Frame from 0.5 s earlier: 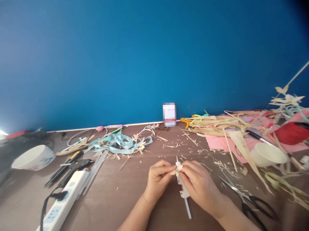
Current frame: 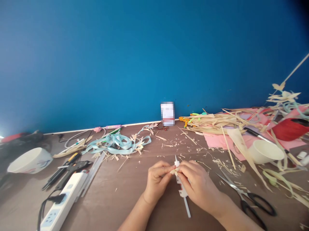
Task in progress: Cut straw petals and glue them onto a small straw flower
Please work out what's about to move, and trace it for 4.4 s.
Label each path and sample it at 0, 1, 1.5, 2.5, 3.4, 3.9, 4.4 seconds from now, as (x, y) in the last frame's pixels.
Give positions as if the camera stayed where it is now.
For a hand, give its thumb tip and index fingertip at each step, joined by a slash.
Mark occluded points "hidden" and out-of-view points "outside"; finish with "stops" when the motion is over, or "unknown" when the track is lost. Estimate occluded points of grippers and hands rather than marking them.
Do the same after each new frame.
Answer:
small straw flower: (175, 169) (173, 168) (173, 171) (168, 165) (162, 155) (164, 156) (165, 157)
left hand: (174, 172)/(178, 168) (175, 172)/(177, 171) (176, 176)/(176, 174) (171, 169)/(171, 172) (165, 160)/(164, 160) (167, 161)/(166, 161) (168, 162)/(167, 162)
right hand: (180, 171)/(177, 178) (179, 169)/(177, 174) (178, 172)/(177, 177) (179, 170)/(176, 174) (199, 136)/(199, 135) unknown

